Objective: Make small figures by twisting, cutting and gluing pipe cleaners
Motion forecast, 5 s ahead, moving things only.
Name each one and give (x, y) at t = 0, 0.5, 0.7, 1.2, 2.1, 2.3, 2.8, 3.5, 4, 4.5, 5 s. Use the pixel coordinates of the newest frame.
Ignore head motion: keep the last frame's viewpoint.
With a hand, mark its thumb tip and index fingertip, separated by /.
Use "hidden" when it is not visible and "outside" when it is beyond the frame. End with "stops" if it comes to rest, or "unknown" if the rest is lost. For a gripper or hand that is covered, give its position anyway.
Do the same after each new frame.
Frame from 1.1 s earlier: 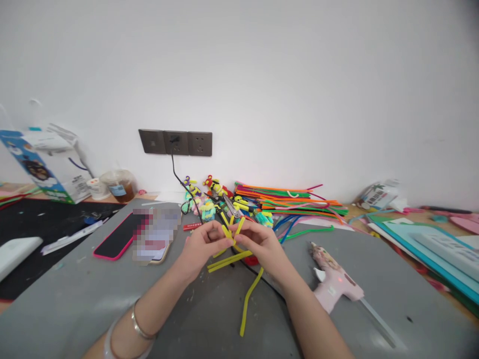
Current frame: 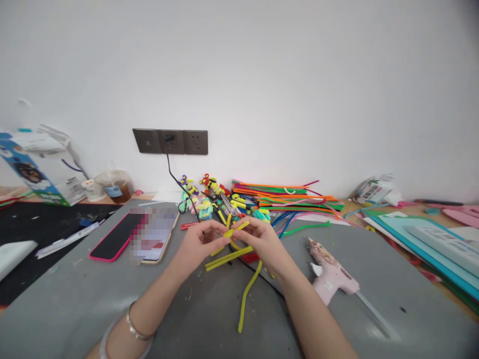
yellow pipe cleaner: (233, 231) (233, 229) (232, 228) (228, 228) (225, 232) (223, 230) (222, 231) (227, 237) (227, 236) (227, 239) (233, 242)
left hand: (233, 240)/(227, 235) (224, 236)/(225, 238) (224, 234)/(225, 237) (229, 230)/(224, 230) (225, 226)/(221, 232) (228, 230)/(224, 232) (226, 227)/(225, 229) (235, 237)/(222, 237) (235, 239)/(223, 239) (236, 244)/(225, 242) (240, 252)/(229, 251)
right hand: (231, 231)/(232, 230) (233, 227)/(230, 229) (235, 226)/(237, 228) (230, 231)/(236, 233) (227, 234)/(229, 241) (228, 235)/(231, 242) (227, 239)/(230, 242) (232, 235)/(237, 240) (233, 233)/(237, 240) (231, 237)/(236, 240) (231, 241)/(230, 239)

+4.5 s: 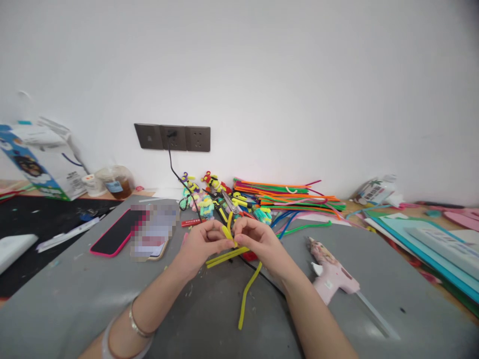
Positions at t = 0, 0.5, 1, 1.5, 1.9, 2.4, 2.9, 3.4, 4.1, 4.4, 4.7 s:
yellow pipe cleaner: (229, 236) (235, 240) (233, 232) (230, 232) (229, 231) (222, 227) (227, 234) (225, 236) hidden hidden hidden
yellow pipe cleaner: (245, 292) (245, 292) (245, 292) (245, 292) (245, 292) (245, 292) (244, 293) (245, 221) stops
left hand: (238, 242)/(226, 239) (242, 250)/(230, 249) (232, 236)/(230, 237) (227, 235)/(227, 241) (226, 233)/(228, 235) (218, 228)/(218, 230) (221, 236)/(223, 236) (227, 236)/(228, 236) (224, 231)/(225, 228) (224, 228)/(225, 226) (222, 228)/(224, 224)
right hand: (233, 235)/(237, 238) (233, 239)/(231, 236) (233, 229)/(235, 231) (231, 228)/(232, 234) (231, 227)/(233, 236) (240, 254)/(235, 258) (253, 291)/(251, 288) (247, 218)/(253, 220) (240, 225)/(249, 226) stops

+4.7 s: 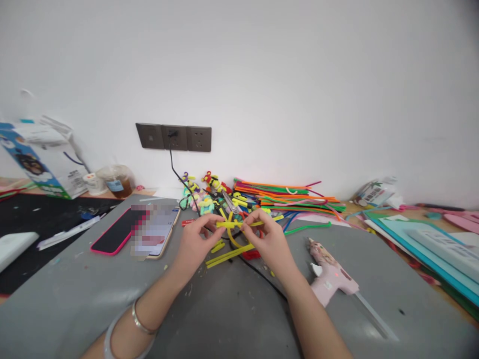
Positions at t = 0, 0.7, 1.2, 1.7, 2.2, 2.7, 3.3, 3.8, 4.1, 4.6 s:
yellow pipe cleaner: (248, 223) (249, 226) (243, 231) (243, 240) (242, 241) (250, 224) (247, 227) (240, 226) (233, 231) (236, 231)
left hand: (222, 228)/(224, 224) (225, 228)/(227, 228) (229, 231)/(229, 232) (237, 238)/(231, 242) (238, 241)/(233, 243) (226, 230)/(229, 229) (231, 228)/(222, 239) (240, 245)/(228, 254) (240, 251)/(230, 258) (242, 257)/(237, 264)
right hand: (244, 225)/(248, 228) (237, 226)/(238, 228) (238, 228)/(240, 234) (238, 239)/(240, 244) (239, 242)/(241, 248) (239, 224)/(241, 229) (239, 228)/(239, 227) (237, 230)/(234, 213) (232, 234)/(236, 203) (233, 239)/(227, 239)

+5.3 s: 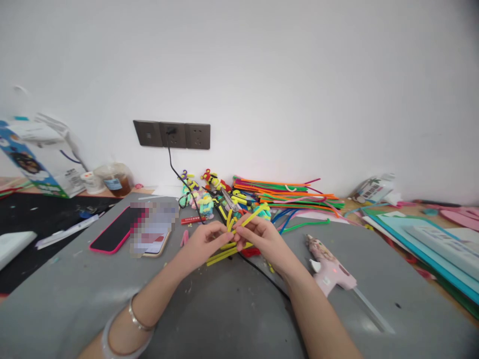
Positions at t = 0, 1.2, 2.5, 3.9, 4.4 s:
yellow pipe cleaner: (245, 222) (247, 225) (244, 231) (238, 232) (239, 235)
left hand: (236, 233)/(232, 245) (235, 233)/(230, 231) (234, 234)/(230, 229) (230, 227)/(229, 231) (241, 238)/(237, 247)

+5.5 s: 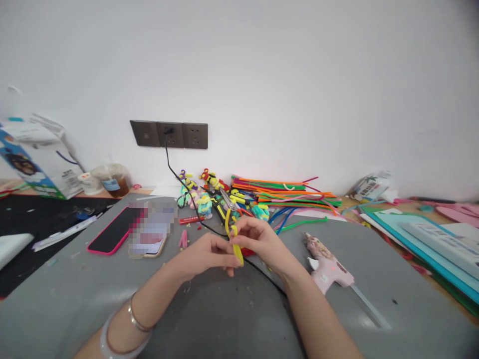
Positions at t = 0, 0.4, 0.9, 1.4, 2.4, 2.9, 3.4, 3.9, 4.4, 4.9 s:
yellow pipe cleaner: (237, 247) (236, 236) (234, 235) (235, 233) (230, 230) stops
left hand: (246, 262)/(240, 272) (240, 244)/(235, 252) (230, 241)/(231, 251) (235, 239)/(236, 248) (229, 226)/(226, 234) (229, 227)/(230, 221) (228, 227)/(229, 224) (232, 237)/(234, 243) (231, 228)/(219, 225) (235, 233)/(226, 235)
right hand: (231, 241)/(236, 238) (234, 225)/(243, 226) (230, 228)/(240, 228) (234, 224)/(243, 227) (232, 231)/(236, 235) (227, 231)/(232, 240) (231, 227)/(238, 234) (229, 226)/(243, 239) (235, 232)/(238, 233) (235, 237)/(236, 242)

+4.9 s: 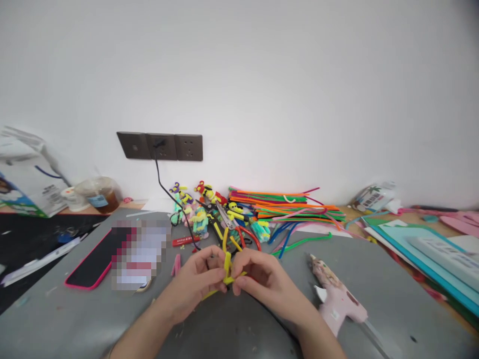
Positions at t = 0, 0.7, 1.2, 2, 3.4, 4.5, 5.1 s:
yellow pipe cleaner: (228, 269) (224, 258) (228, 269) (233, 271) (221, 253) (224, 259) (209, 253)
left hand: (234, 272)/(224, 269) (228, 263)/(221, 265) (231, 278)/(220, 278) (237, 273)/(234, 274) (219, 255)/(221, 253) (228, 265)/(220, 274) (219, 257)/(213, 259)
right hand: (234, 280)/(235, 283) (232, 259)/(237, 270) (231, 268)/(238, 276) (232, 262)/(236, 267) (228, 271)/(225, 275) (224, 265)/(233, 268) (228, 262)/(232, 268)

